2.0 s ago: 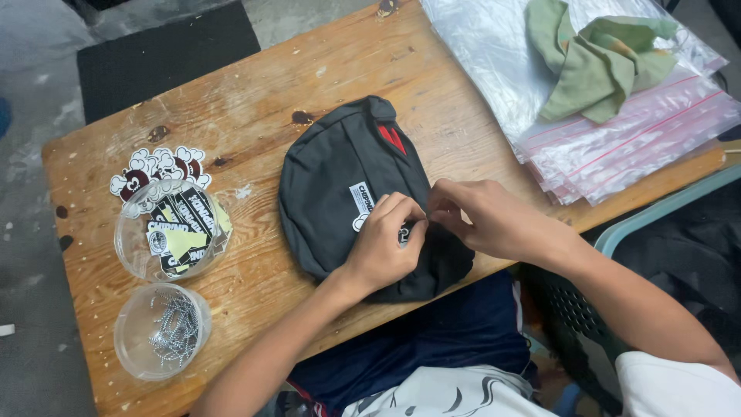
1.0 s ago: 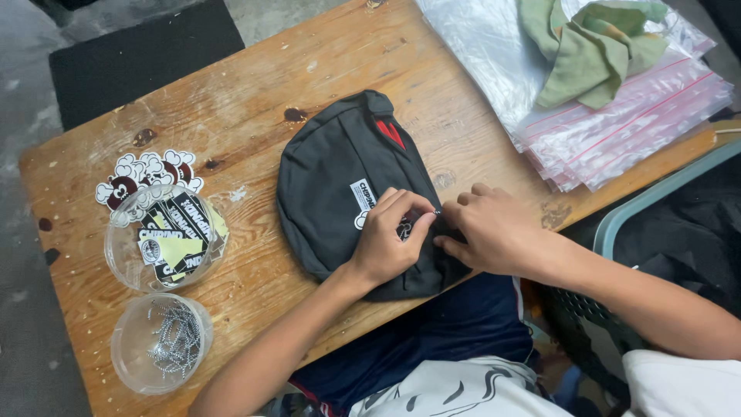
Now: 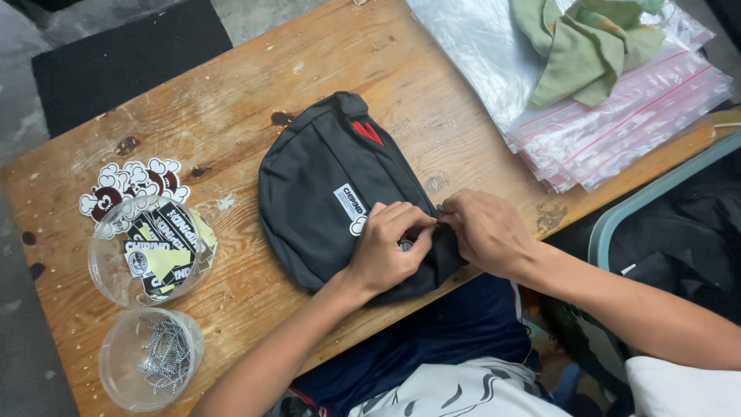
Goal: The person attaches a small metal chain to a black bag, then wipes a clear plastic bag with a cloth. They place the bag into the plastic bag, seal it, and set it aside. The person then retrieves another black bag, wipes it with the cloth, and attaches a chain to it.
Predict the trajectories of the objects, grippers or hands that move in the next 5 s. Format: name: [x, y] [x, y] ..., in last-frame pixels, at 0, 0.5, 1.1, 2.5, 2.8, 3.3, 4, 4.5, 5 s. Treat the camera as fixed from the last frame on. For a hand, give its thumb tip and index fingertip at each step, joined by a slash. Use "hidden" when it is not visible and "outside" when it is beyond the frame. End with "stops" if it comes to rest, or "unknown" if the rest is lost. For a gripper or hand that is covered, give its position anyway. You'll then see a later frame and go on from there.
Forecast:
small metal ball chain: [439, 219] hidden hidden [418, 229] [411, 230] [418, 223] [428, 214] stops
left hand: [431, 228]/[433, 229] [430, 226]/[438, 225] [437, 223]/[432, 230] [401, 219]/[421, 196] [389, 204]/[415, 179] [390, 207]/[411, 181] [419, 215]/[417, 217] [419, 215]/[419, 217] [422, 217]/[422, 219]
right hand: [447, 214]/[444, 211] [440, 209]/[435, 210] [437, 208]/[433, 203] [439, 224]/[445, 225] [419, 233]/[422, 223] [407, 228]/[401, 229] [428, 210]/[437, 187] [422, 223]/[441, 195] [419, 232]/[428, 200]

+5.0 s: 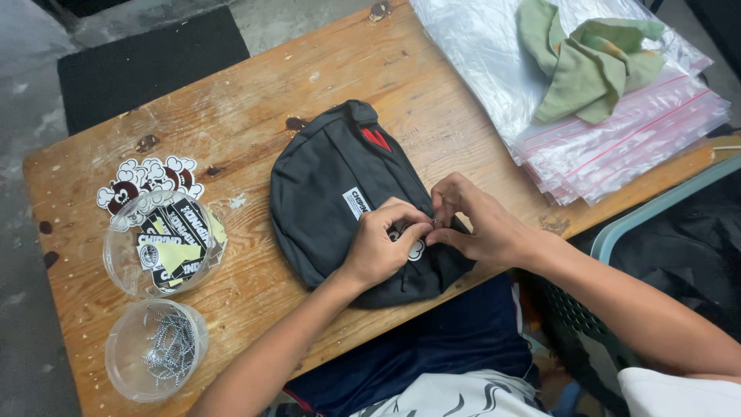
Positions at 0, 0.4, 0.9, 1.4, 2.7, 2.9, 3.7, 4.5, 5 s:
left hand: [429, 222]/[430, 224] [423, 222]/[424, 223] [426, 221]/[427, 222] [422, 222]/[424, 224] [422, 225]/[436, 223] [422, 228]/[432, 225] [420, 222]/[413, 235] [424, 226]/[424, 232] [420, 225]/[418, 234]
right hand: [426, 237]/[436, 207] [431, 234]/[439, 220] [434, 221]/[434, 216] [435, 229]/[429, 227] [430, 222]/[438, 223] [430, 225]/[439, 230] [437, 230]/[441, 226] [432, 222]/[436, 233] [431, 222]/[429, 222]

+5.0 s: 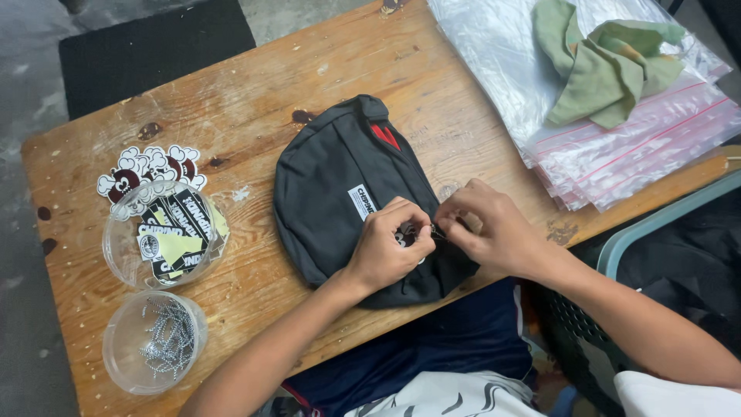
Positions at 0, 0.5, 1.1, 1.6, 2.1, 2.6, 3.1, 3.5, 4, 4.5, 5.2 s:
brown and white crossbones tag: [406, 237] [410, 248] [417, 248] [415, 243] [413, 246] [414, 247] [412, 247] [414, 247] [414, 248] [414, 247] [396, 231]
left hand: [428, 225]/[425, 234] [428, 228]/[428, 232] [431, 226]/[430, 228] [432, 229]/[430, 231] [432, 228]/[430, 232] [432, 227]/[430, 232] [432, 229]/[430, 234] [430, 228]/[430, 234] [430, 226]/[430, 234] [429, 230]/[425, 235] [422, 317]/[409, 322]
right hand: [439, 222]/[437, 222] [432, 230]/[442, 228] [443, 228]/[443, 226] [440, 228]/[438, 226] [440, 232]/[446, 225] [438, 228]/[449, 227] [440, 229]/[449, 227] [441, 229]/[447, 225] [438, 233]/[448, 231] [434, 237]/[452, 232] [378, 152]/[379, 127]

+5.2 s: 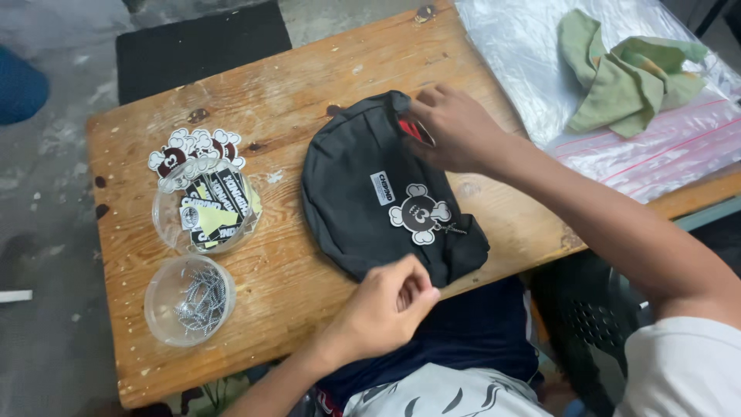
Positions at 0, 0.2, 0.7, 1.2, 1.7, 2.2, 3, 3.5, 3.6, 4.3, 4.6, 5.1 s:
black zip pouch with red lining: [387, 189] [387, 194] [455, 211] outside outside outside outside hidden hidden hidden hidden hidden
brown and white crossbones tag: [419, 214] [419, 214] [411, 240] outside [713, 399] [729, 396] [729, 396] hidden hidden hidden hidden hidden
small metal ball chain: [447, 227] [447, 227] [386, 263] [707, 296] [664, 384] [702, 385] [702, 385] hidden hidden hidden hidden hidden
green cloth: [628, 79] [628, 79] [628, 79] [628, 79] [628, 79] [628, 79] [604, 79] [363, 187] [374, 188] [344, 174] [321, 78] [394, 77]
clear plastic zip bag: hidden hidden hidden hidden hidden hidden [497, 114] [410, 179] stops
left hand: [438, 293]/[425, 296] [436, 312]/[442, 298] [352, 252]/[327, 246] outside [728, 365]/[711, 348] [592, 154]/[594, 147] [500, 187]/[506, 173] [337, 209]/[340, 200] [346, 203]/[333, 169] [388, 269]/[332, 178] [385, 265]/[335, 182] [378, 271]/[356, 191]
right hand: [406, 142]/[408, 120] [362, 126]/[348, 86] [541, 175]/[533, 162] outside outside [660, 120]/[696, 70] [628, 70]/[612, 55] [376, 190]/[344, 170] [366, 206]/[340, 182] [337, 195]/[322, 175] [307, 82]/[316, 70] [389, 102]/[379, 78]

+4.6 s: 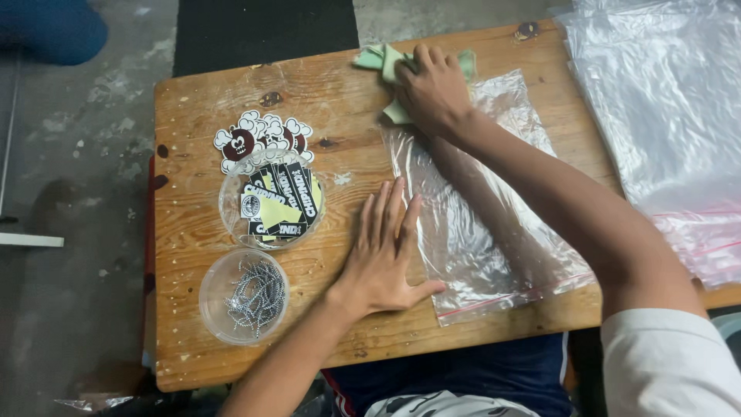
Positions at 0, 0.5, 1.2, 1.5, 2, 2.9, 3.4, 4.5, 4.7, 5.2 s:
green cloth: [408, 79] [485, 91] [551, 136] [467, 285] [503, 210] [418, 127] [545, 89] [421, 196] [398, 100] [551, 122]
left hand: [447, 288]/[418, 197] [441, 295]/[435, 209] [447, 296]/[429, 213] [436, 300]/[430, 210] [437, 253]/[430, 212] [438, 297]/[423, 195] [438, 303]/[444, 226] [438, 292]/[425, 208] [435, 292]/[423, 207] [435, 290]/[444, 219]
right hand: [393, 80]/[403, 69] [473, 116]/[468, 89] [548, 160]/[554, 124] [454, 306]/[443, 281] [491, 244]/[480, 209] [406, 159]/[396, 132] [531, 119]/[531, 88] [408, 217]/[407, 202] [390, 118]/[379, 95] [516, 134]/[534, 114]

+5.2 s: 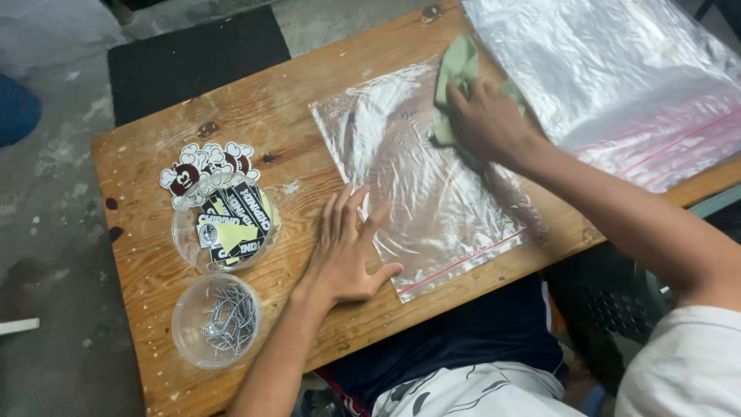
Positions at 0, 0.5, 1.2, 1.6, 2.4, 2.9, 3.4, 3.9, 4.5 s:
green cloth: [465, 90] [541, 250] [594, 118] [487, 166] [413, 241] [317, 111] [390, 68] [397, 105] [434, 133]
left hand: [400, 270]/[390, 202] [401, 244]/[401, 231] [296, 129]/[345, 152] [356, 159]/[332, 156] [386, 241]/[363, 173] unknown
right hand: [438, 109]/[451, 87] [544, 250]/[515, 223] [629, 91]/[597, 83] [486, 150]/[473, 129] [429, 255]/[402, 240] [321, 137]/[305, 116] [391, 88]/[384, 68] [401, 127]/[389, 106] [438, 156]/[421, 130]

